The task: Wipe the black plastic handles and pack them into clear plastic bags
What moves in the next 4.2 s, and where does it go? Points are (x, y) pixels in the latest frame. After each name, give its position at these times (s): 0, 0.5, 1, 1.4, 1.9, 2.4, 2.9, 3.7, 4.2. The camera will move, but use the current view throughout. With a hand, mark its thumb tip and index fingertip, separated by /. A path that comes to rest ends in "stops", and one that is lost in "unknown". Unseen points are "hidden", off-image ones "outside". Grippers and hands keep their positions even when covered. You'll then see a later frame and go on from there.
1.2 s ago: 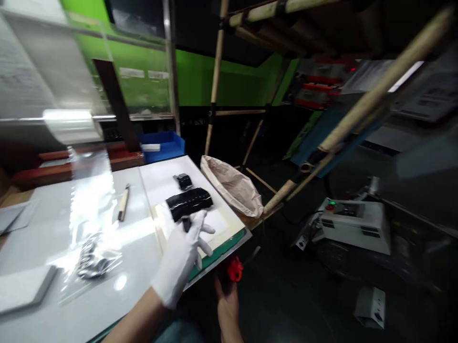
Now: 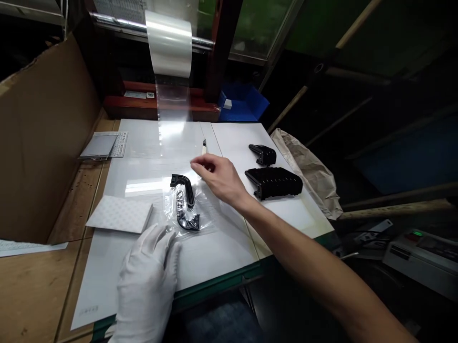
black plastic handle: (186, 187) (186, 187) (190, 212) (193, 215) (190, 208) (191, 213) (191, 213) (191, 213) (191, 218)
black plastic handle: (182, 215) (182, 215) (182, 215) (182, 215) (182, 215) (182, 215) (182, 215) (182, 215) (186, 245)
utility knife: (204, 148) (204, 148) (204, 148) (204, 148) (210, 150) (191, 150) (223, 146) (232, 159) (232, 159)
clear plastic wrapping film: (185, 195) (189, 219) (190, 232) (192, 237) (192, 232) (190, 223) (190, 223) (189, 222) (189, 230)
left hand: (179, 242)/(176, 233) (176, 260)/(169, 271) (188, 202)/(190, 207) (200, 211)/(194, 207) (203, 225)/(197, 190) (174, 162)/(160, 127) (176, 172)/(169, 139) (180, 173)/(175, 151) unknown
right hand: (193, 164)/(190, 165) (213, 254)/(215, 256) (217, 267)/(218, 267) (226, 234)/(220, 226) (203, 153)/(208, 152) (194, 150)/(188, 150) (222, 146)/(216, 153) (201, 174)/(201, 175) (223, 260)/(211, 269)

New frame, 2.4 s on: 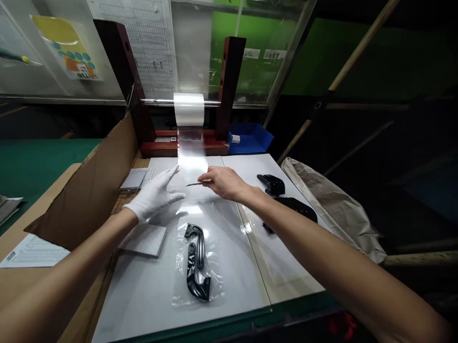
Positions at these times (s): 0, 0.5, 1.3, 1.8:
utility knife: (200, 183) (229, 178) (237, 190) (237, 190)
left hand: (186, 193)/(178, 165) (189, 201)/(184, 173) (191, 203)/(189, 183) unknown
right hand: (203, 183)/(198, 182) (228, 178)/(223, 184) (208, 204)/(208, 204) (225, 292)/(213, 300)

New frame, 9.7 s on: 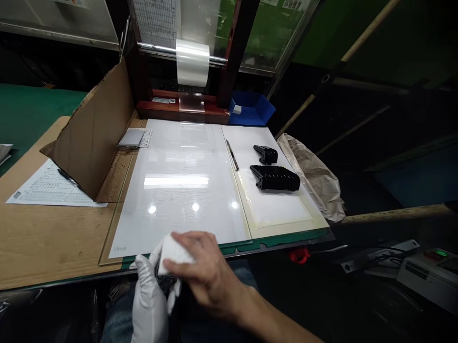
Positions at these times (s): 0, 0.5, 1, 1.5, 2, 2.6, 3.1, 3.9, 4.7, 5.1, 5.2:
black plastic handle: (166, 283) (177, 266) (164, 279) (171, 270) (173, 272) (169, 275) (168, 278) (180, 247) (157, 271) (143, 285) (136, 296)
white wiping sponge: (174, 255) (191, 237) (193, 265) (196, 253) (192, 235) (186, 246) (186, 251) (158, 296) (151, 277) (182, 242) (162, 249)
left hand: (146, 252)/(166, 240) (169, 247)/(174, 239) (170, 268)/(168, 243) (174, 262)/(170, 244) (177, 248)/(187, 257) (177, 255)/(186, 268) (176, 254)/(185, 264) (167, 248)/(177, 258) (167, 268)/(169, 265) (160, 269)/(157, 249) (154, 273)/(152, 253)
right hand: (187, 260)/(168, 256) (202, 251)/(180, 236) (195, 269)/(181, 252) (192, 262)/(181, 244) (196, 248)/(180, 237) (197, 250)/(181, 238) (198, 254)/(181, 242) (180, 296)/(158, 292) (159, 286)/(142, 275) (165, 263)/(147, 251) (151, 258)/(135, 244)

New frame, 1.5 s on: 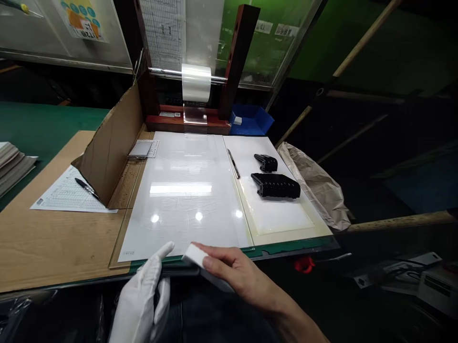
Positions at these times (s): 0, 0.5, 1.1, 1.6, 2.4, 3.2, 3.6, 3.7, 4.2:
black plastic handle: (175, 272) (177, 275) (172, 279) (172, 282) (184, 251) (162, 275) (149, 288) (143, 297) (145, 277)
white wiping sponge: (199, 259) (194, 241) (189, 253) (189, 258) (162, 302) (155, 282) (185, 248) (166, 255) (149, 193)
left hand: (178, 264)/(174, 248) (180, 253)/(189, 261) (180, 260)/(189, 273) (180, 258)/(188, 268) (171, 252)/(180, 262) (171, 271)/(172, 269) (165, 272)/(162, 254) (159, 276)/(158, 257) (161, 262)/(161, 249)
right hand: (195, 262)/(185, 247) (198, 252)/(183, 241) (199, 254)/(185, 242) (201, 258)/(184, 246) (183, 297)/(164, 292) (164, 286)/(149, 276) (170, 266)/(153, 253) (157, 260)/(143, 247) (228, 282)/(217, 272)

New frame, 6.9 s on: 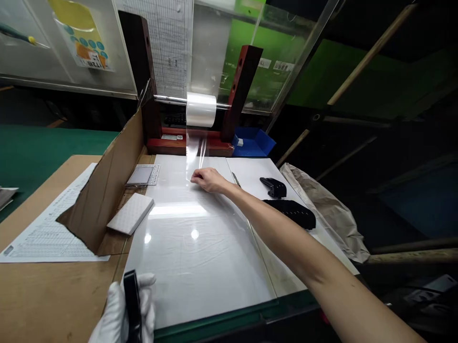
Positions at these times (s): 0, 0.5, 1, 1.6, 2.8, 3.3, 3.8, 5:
black plastic handle: (132, 303) (214, 250) (210, 240) stops
black plastic handle: hidden hidden hidden hidden (286, 262) outside hidden hidden
white wiping sponge: (131, 213) (131, 213) (131, 213) (131, 213) (131, 213) (131, 213) (140, 243) outside
clear plastic wrapping film: (197, 160) (209, 226) (213, 233) (208, 215) stops
roll of clear film: (201, 110) (218, 111) (219, 113) (204, 111) stops
left hand: (124, 270)/(150, 278) (224, 221)/(208, 246) (215, 303)/(213, 294) (200, 224)/(192, 211) (287, 262)/(288, 275) outside unknown
right hand: (191, 182)/(193, 182) (213, 330)/(214, 334) (229, 321)/(223, 292) (227, 222)/(220, 218) (327, 281)/(304, 267) (211, 318)/(196, 304) (136, 265)/(144, 249) outside

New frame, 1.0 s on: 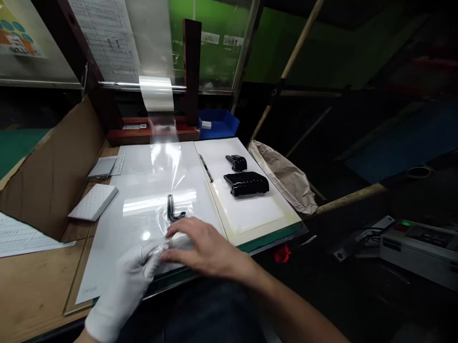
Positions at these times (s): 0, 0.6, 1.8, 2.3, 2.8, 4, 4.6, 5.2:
black plastic handle: hidden hidden (222, 214) (117, 305) hidden hidden (158, 297) (142, 291)
white wiping sponge: (94, 202) (94, 202) (94, 202) (94, 202) (104, 227) (154, 305) (177, 250) hidden
clear plastic wrapping film: (166, 205) (172, 195) stops
left hand: (164, 255)/(168, 252) (160, 201)/(153, 193) (219, 213)/(226, 224) (131, 303)/(132, 297) unknown
right hand: (162, 259)/(165, 243) (186, 197)/(180, 195) (255, 223)/(244, 218) (145, 259)/(142, 256) (93, 240)/(101, 228) (142, 332)/(137, 315) (162, 286)/(154, 278) unknown

